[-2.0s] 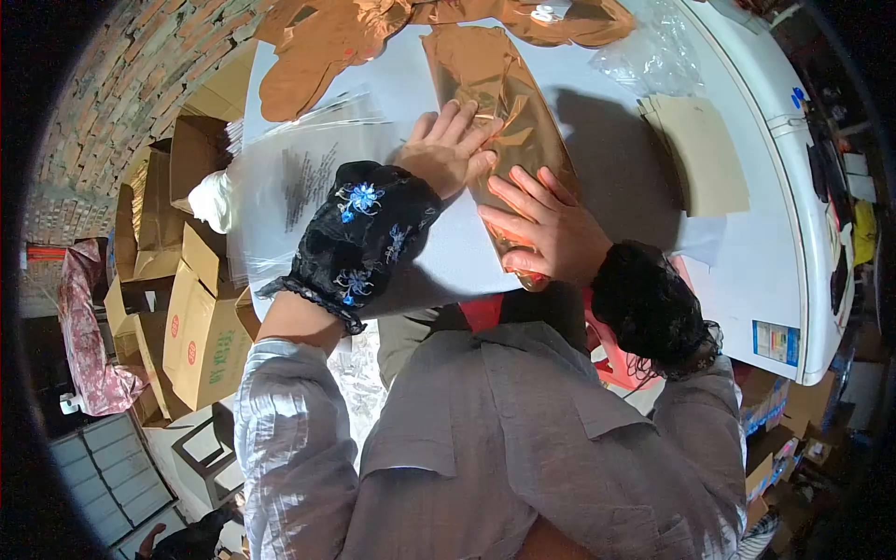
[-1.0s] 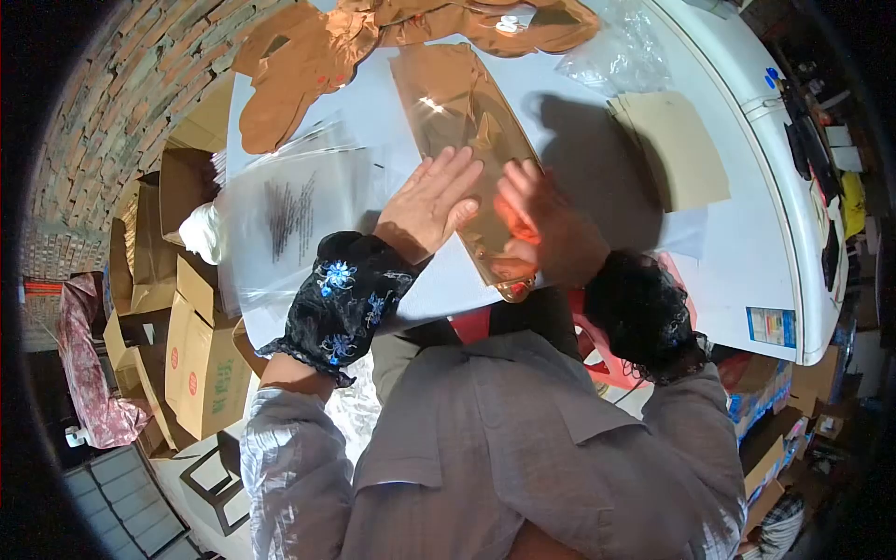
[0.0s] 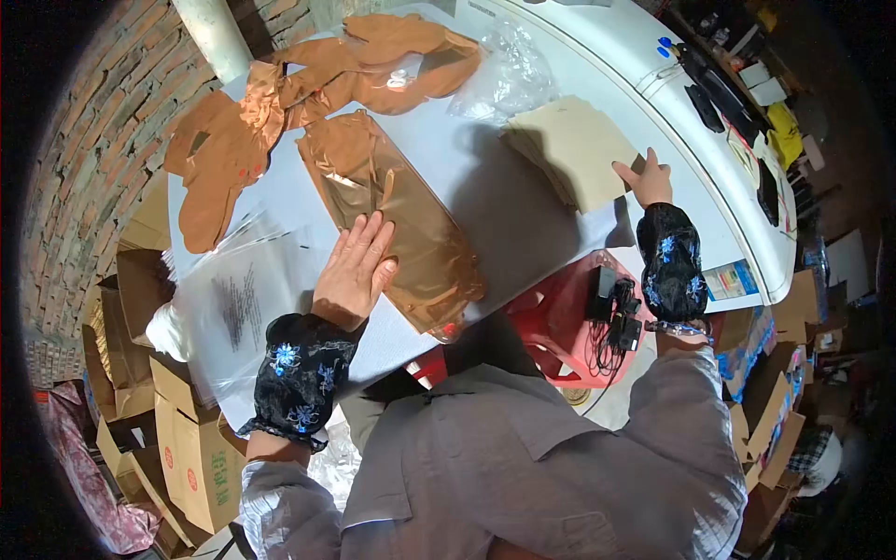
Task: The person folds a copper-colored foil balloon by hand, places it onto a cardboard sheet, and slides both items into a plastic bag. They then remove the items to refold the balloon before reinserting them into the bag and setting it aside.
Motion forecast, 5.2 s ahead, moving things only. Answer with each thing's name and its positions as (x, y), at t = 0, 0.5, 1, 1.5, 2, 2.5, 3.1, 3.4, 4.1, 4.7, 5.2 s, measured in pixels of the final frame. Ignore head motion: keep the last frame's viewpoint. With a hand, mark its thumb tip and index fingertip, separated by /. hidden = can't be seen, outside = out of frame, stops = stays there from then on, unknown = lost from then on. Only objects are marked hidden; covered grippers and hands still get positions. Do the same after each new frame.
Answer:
copper foil balloon: (391, 219) (388, 218) (400, 249) (399, 253) (399, 252) (394, 256) (402, 248) (400, 246) (405, 241) (406, 238) (377, 196)
beige cardboard sheet: (585, 150) (576, 84) (361, 204) (355, 205) (357, 202) (360, 209) (367, 203) (363, 204) (362, 201) (361, 198) (319, 201)
right hand: (614, 165)/(650, 149) (628, 133)/(623, 132) (424, 191)/(424, 166) (402, 209)/(380, 196) (400, 216)/(380, 195) (398, 218)/(364, 210) (397, 217)/(362, 206) (396, 215)/(364, 207) (396, 214)/(363, 207) (404, 208)/(368, 203) (425, 168)/(413, 162)

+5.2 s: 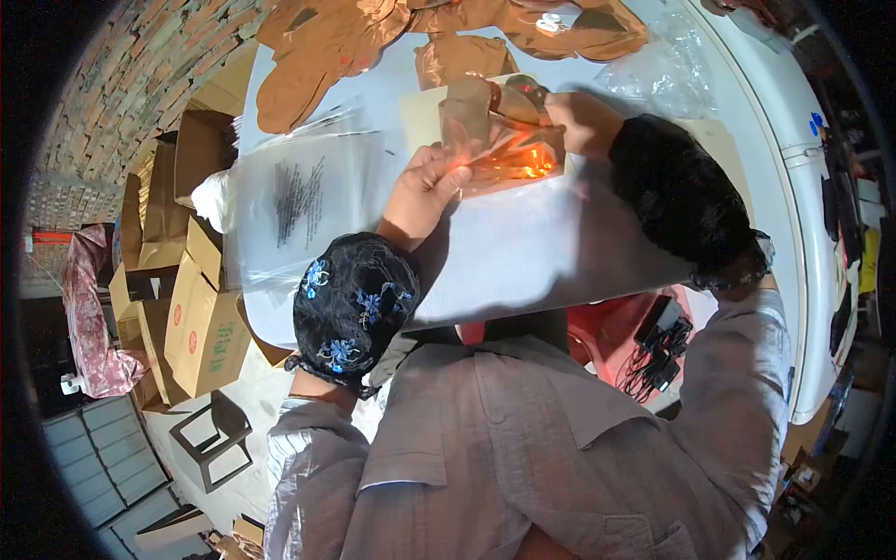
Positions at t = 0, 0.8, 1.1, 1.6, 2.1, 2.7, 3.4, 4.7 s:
copper foil balloon: (494, 137) (485, 133) (483, 129) (482, 125) (483, 120) (494, 119) (486, 120) (474, 107)
beige cardboard sheet: (427, 119) (427, 132) (427, 132) (427, 132) (427, 132) (427, 132) (428, 132) (582, 23)
left hand: (469, 173)/(467, 172) (441, 148)/(436, 152) (500, 215)/(506, 191) (520, 241)/(504, 180) stops
right hand: (556, 128)/(544, 116) (538, 166)/(529, 113) (539, 165)/(530, 112) (539, 165)/(530, 109) (520, 242)/(505, 169) (543, 232)/(550, 165) (556, 130)/(560, 119) (637, 76)/(623, 79)

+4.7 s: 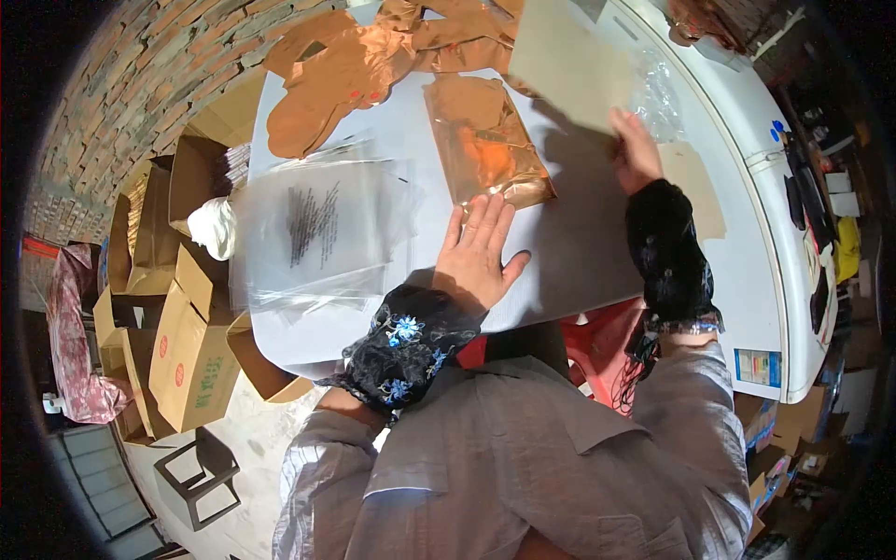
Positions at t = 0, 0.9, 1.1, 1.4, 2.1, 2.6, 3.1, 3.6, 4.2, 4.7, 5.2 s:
beige cardboard sheet: (571, 66) (555, 103) (550, 87) (589, 108) stops
left hand: (523, 258)/(508, 204) (523, 257)/(508, 205) (523, 256)/(507, 205) (523, 256)/(507, 205) (523, 257)/(505, 204) (461, 190)/(445, 169) (453, 165)/(436, 171) (460, 176)/(437, 169) (454, 169)/(430, 160) (491, 257)/(479, 207) (492, 258)/(479, 210)
right hand: (617, 110)/(606, 113) (594, 123)/(592, 125) (592, 122)/(588, 125) (601, 137)/(593, 147) (535, 176)/(536, 161) (534, 175)/(534, 166) (535, 173)/(537, 162) (535, 177)/(537, 161) (514, 207)/(506, 190) (513, 209)/(504, 188) (503, 250)/(494, 204)

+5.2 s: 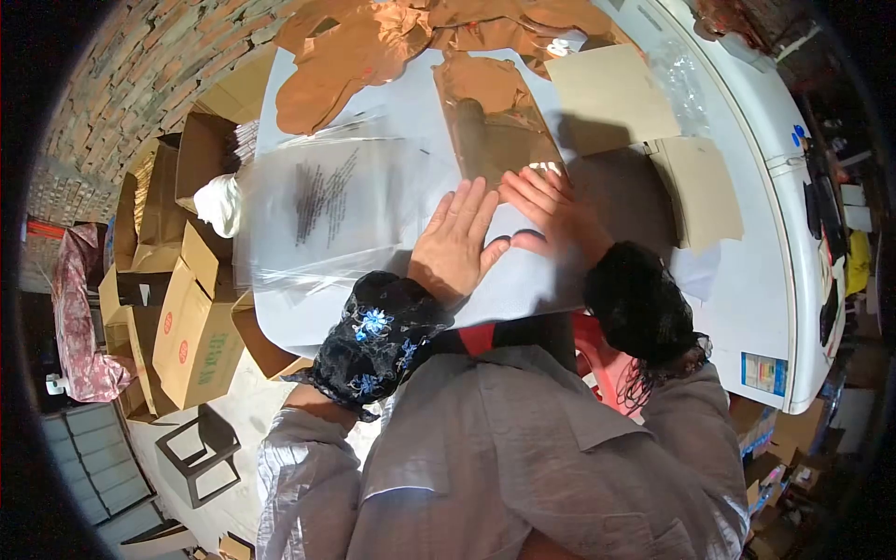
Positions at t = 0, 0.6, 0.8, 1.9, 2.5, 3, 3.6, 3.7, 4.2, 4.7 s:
copper foil balloon: (494, 122) (495, 125) (496, 124) (481, 95) (482, 95) (482, 95) (483, 89) (483, 89) (485, 88) (518, 113)
beige cardboard sheet: (610, 99) (600, 95) (602, 98) (506, 174) (498, 177) (498, 173) (504, 172) (503, 172) (507, 166) (511, 178)
left hand: (505, 244)/(494, 193) (504, 243)/(492, 193) (505, 243)/(491, 193) (505, 249)/(502, 203) (503, 245)/(502, 206) (507, 246)/(498, 208) (435, 149)/(432, 148) (435, 105)/(419, 103) (465, 90)/(447, 91) (488, 134)/(478, 124)
right hand: (517, 236)/(509, 187) (623, 138)/(621, 145) (623, 131)/(617, 140) (534, 225)/(515, 235) (508, 171)/(503, 149) (494, 177)/(491, 149) stops

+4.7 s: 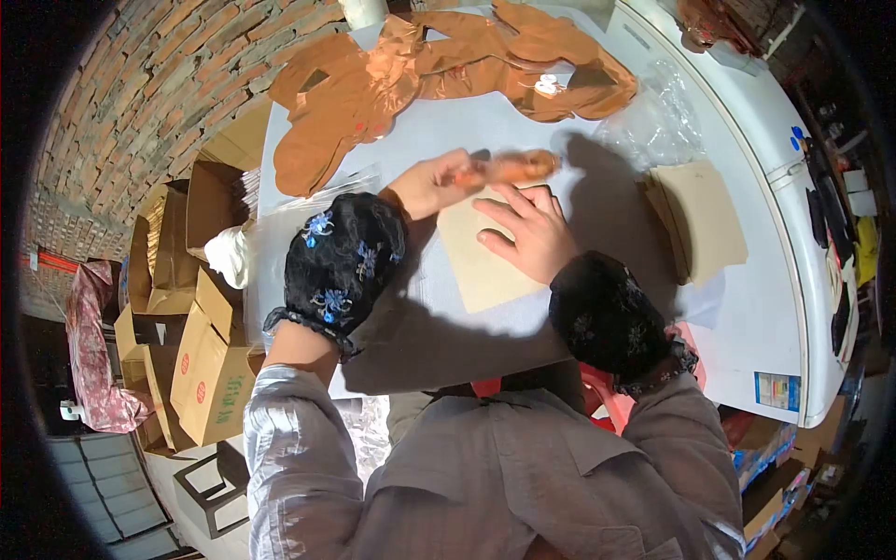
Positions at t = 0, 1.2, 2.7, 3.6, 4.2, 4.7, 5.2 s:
copper foil balloon: (504, 169) (512, 195) (508, 212) (512, 221) (513, 224) (515, 208) (500, 211)
beige cardboard sheet: (501, 238) (493, 249) (495, 254) (511, 289) (570, 349) (647, 214) (636, 224)
left hand: (477, 192)/(467, 182) (500, 197)/(514, 184) (519, 191)/(535, 177) (529, 218)/(544, 189) (528, 233)/(549, 187) (527, 234)/(520, 208) (517, 286)/(503, 227)
right hand: (489, 238)/(484, 204) (490, 239)/(496, 205) (494, 240)/(503, 217) (506, 332)/(510, 273) (592, 377)/(575, 351) (622, 266)/(636, 216) (566, 270)/(554, 226)

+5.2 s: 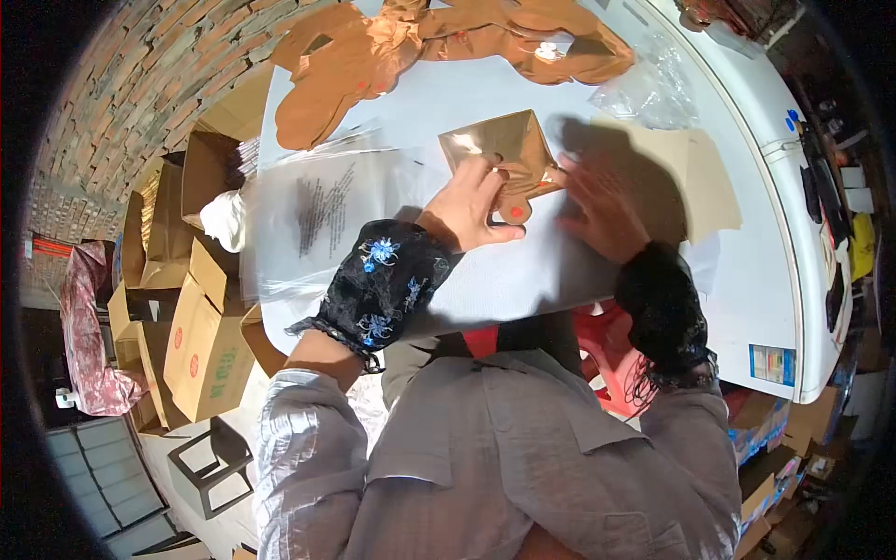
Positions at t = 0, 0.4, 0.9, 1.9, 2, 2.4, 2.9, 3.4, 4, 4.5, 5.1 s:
copper foil balloon: (501, 158) (496, 153) (493, 155) (485, 159) (484, 160) (485, 167) (494, 167) (499, 162) stops
left hand: (517, 233)/(504, 174) (509, 206)/(500, 185) (501, 192)/(490, 183) (498, 202)/(495, 188) (492, 197)/(491, 182) (480, 175)/(461, 135) (481, 175)/(464, 137) (481, 175)/(464, 137) (481, 174)/(463, 137) (493, 180)/(468, 138) (491, 183)/(469, 141)
right hand: (564, 219)/(554, 173) (527, 206)/(527, 187) (519, 184)/(530, 180) (487, 154)/(469, 132) (488, 153)/(469, 132) (486, 156)/(471, 132) (508, 140)/(495, 110) (540, 209)/(531, 191) (509, 180)/(524, 178) (506, 182)/(523, 179) (527, 195)/(518, 178)

